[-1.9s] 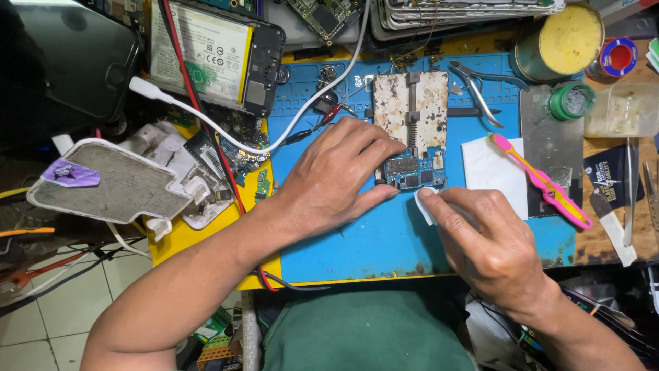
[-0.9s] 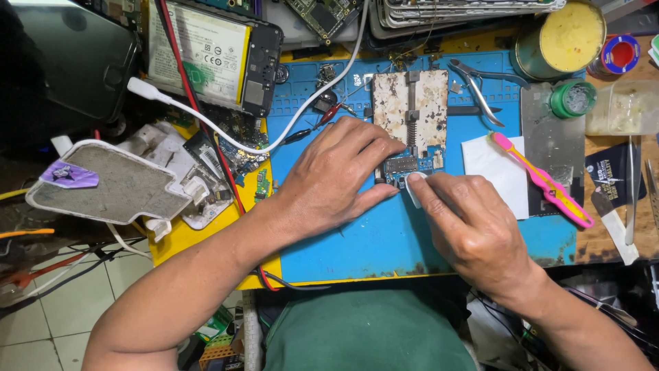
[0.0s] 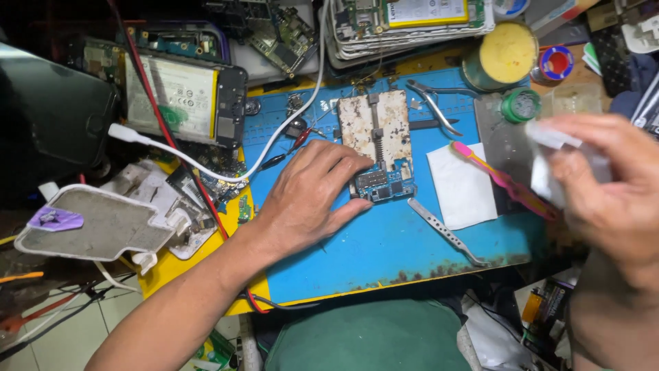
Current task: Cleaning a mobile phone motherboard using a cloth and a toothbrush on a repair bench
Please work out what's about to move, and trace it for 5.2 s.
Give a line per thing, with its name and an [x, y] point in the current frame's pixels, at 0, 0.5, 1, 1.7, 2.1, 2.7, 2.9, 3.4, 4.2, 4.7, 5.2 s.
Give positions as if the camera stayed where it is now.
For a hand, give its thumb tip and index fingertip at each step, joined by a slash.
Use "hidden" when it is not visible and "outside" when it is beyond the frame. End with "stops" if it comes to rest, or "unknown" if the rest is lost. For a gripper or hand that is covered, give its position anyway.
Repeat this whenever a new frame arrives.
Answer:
white cleaning cloth: [556, 165] [522, 141] [491, 119] [385, 203] [384, 203] [390, 212] [399, 200] [388, 202] stops
right hand: [561, 142]/[549, 122] outside/[651, 4] [526, 107]/[503, 78] [411, 204]/[383, 188] [408, 206]/[381, 187] [413, 215]/[388, 198] [417, 206]/[397, 191] [410, 205]/[387, 189] [410, 204]/[388, 187] [410, 208]/[389, 191] [411, 209]/[389, 194]

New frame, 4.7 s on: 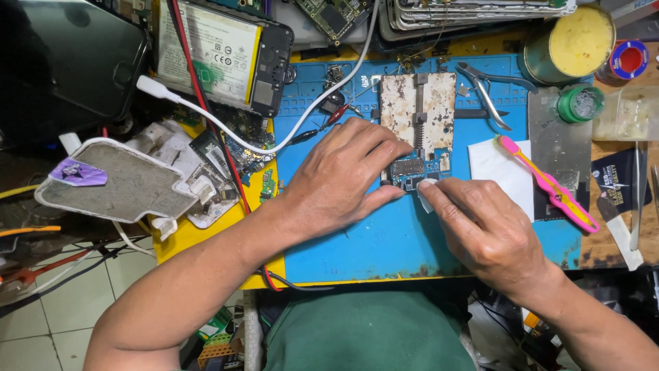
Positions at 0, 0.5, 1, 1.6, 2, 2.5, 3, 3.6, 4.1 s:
white cleaning cloth: [424, 197] [425, 198] [428, 191] [421, 191] [424, 194] [441, 194] [423, 187] [418, 195] [424, 192]
right hand: [445, 203]/[425, 183] [446, 205]/[425, 186] [454, 193]/[434, 176] [445, 192]/[427, 183] [449, 194]/[428, 186] [461, 198]/[444, 185] [451, 190]/[425, 179] [445, 199]/[422, 188] [450, 195]/[427, 185]

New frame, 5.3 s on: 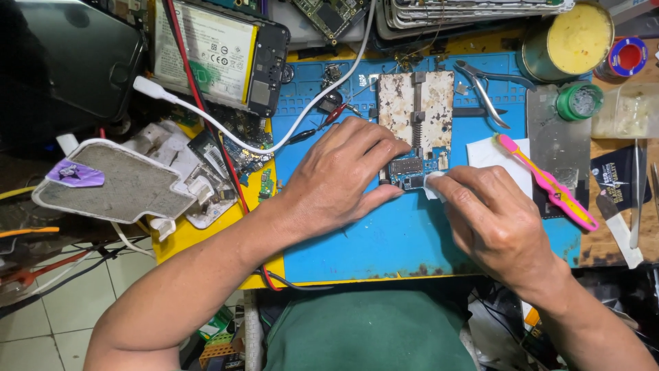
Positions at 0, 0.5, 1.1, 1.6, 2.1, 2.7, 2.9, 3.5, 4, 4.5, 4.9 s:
white cleaning cloth: [431, 188] [422, 190] [424, 193] [424, 192] [442, 187] [452, 189] [471, 200] [449, 197] [455, 199] [459, 213] [437, 224]
left hand: [400, 196]/[403, 152] [399, 195]/[403, 151] [401, 196]/[403, 150] [400, 197]/[403, 151] [400, 197]/[402, 151] [400, 197]/[402, 152] [402, 199]/[403, 153] [401, 196]/[403, 154] [402, 198]/[403, 154] [423, 211]/[417, 144] [407, 196]/[402, 196]
right hand: [451, 192]/[434, 179] [442, 193]/[426, 182] [453, 195]/[428, 187] [453, 193]/[427, 186] [459, 194]/[444, 180] [446, 190]/[439, 175] [448, 183]/[455, 174] [427, 183]/[446, 181] [434, 185]/[450, 185] [438, 195]/[446, 191] [464, 235]/[465, 195]

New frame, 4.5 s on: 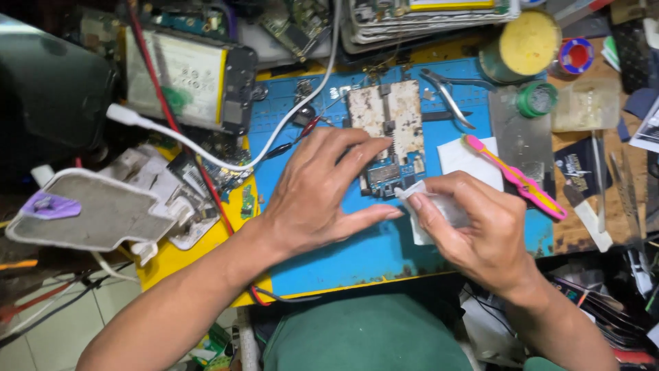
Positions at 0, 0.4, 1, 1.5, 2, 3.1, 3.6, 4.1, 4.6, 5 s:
white cleaning cloth: [435, 212] [412, 225] [340, 206] [349, 208] [340, 206] [342, 206] [340, 204] [341, 206] stops
small white wipe piece: hidden hidden hidden hidden hidden outside [634, 101] [513, 145] [405, 185] [398, 189]
left hand: [400, 214]/[388, 150] [382, 200]/[377, 200] [327, 171]/[331, 169] [352, 168]/[345, 163] [352, 172]/[346, 164] [356, 170]/[348, 165] [355, 170]/[345, 163] [357, 168]/[344, 161] [361, 168]/[345, 160] [363, 167]/[343, 161]
right hand: [414, 197]/[421, 193] [437, 233]/[435, 195] [655, 181]/[649, 169] outside outside outside unknown

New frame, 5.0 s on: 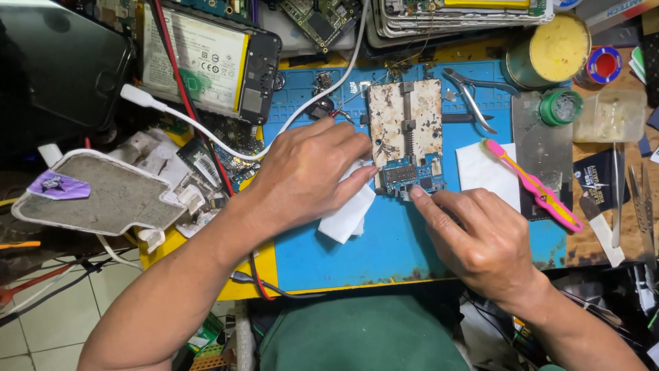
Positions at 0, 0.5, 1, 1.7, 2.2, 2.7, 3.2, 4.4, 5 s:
small white wipe piece: [408, 193] [405, 192] [409, 192] [411, 190] [412, 190] [426, 205] [403, 195] [415, 200] [420, 197]
right hand: [429, 206]/[413, 190] [428, 207]/[410, 186] [434, 208]/[415, 187] [432, 209]/[417, 185] [435, 212]/[418, 190] [444, 223]/[430, 202] [430, 208]/[411, 187] [435, 211]/[422, 190] [441, 211]/[439, 193]

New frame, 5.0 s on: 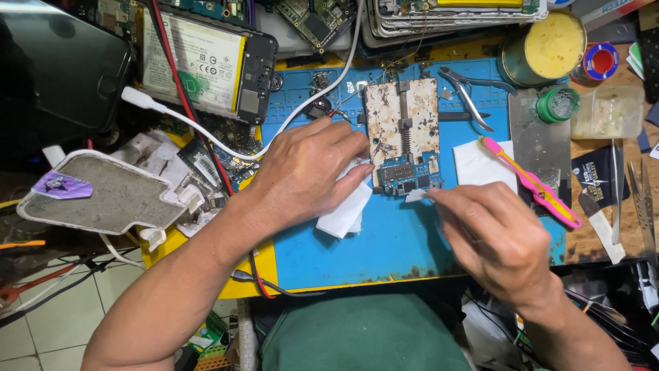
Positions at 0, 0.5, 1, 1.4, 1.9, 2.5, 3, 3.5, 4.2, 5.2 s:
small white wipe piece: [416, 195] [419, 193] [417, 193] [423, 191] [418, 191] [411, 185] [409, 189] [407, 189] [409, 188] [405, 222]
right hand: [436, 209]/[434, 191] [433, 194]/[430, 191] [426, 190]/[428, 188] [425, 206]/[433, 205] [429, 189]/[431, 191] [427, 197]/[418, 183] [425, 207]/[407, 188] [426, 208]/[408, 190] [431, 205]/[412, 182] [507, 174]/[516, 157]

